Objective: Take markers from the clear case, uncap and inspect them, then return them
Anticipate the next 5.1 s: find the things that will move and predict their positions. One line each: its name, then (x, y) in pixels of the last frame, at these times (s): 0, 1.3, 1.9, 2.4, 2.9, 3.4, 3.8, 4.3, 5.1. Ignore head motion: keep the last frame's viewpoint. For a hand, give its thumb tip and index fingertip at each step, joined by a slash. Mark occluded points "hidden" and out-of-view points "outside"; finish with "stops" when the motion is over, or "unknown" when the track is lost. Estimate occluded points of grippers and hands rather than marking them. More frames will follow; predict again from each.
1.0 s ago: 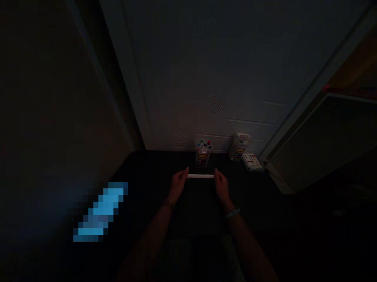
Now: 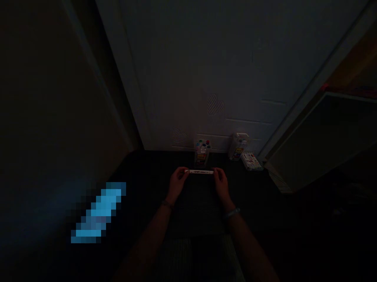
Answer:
white marker: (201, 172) (201, 172) (210, 174) (224, 149) (204, 129) (199, 142) hidden hidden hidden
left hand: (189, 172)/(188, 170) (189, 171)/(190, 170) (197, 177)/(200, 178) (196, 176)/(199, 177) (196, 178)/(199, 178) (202, 171)/(191, 157) (201, 171)/(194, 158) (204, 170)/(193, 156) (206, 170)/(198, 157)
right hand: (216, 171)/(213, 169) (215, 171)/(210, 172) (228, 170)/(222, 168) (245, 146)/(240, 142) (208, 118)/(208, 117) (198, 137)/(199, 138) (199, 141)/(200, 139) (210, 138)/(204, 146) (210, 141)/(206, 140)

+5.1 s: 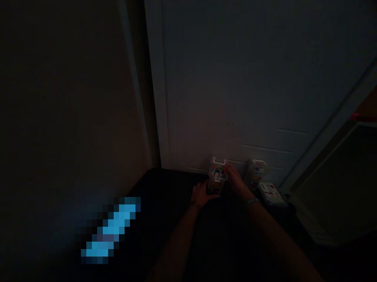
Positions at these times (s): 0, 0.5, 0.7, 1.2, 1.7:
right hand: (225, 166)/(221, 163) (226, 163)/(224, 159) (222, 172)/(222, 163) (223, 177)/(219, 167) (221, 182)/(219, 167)

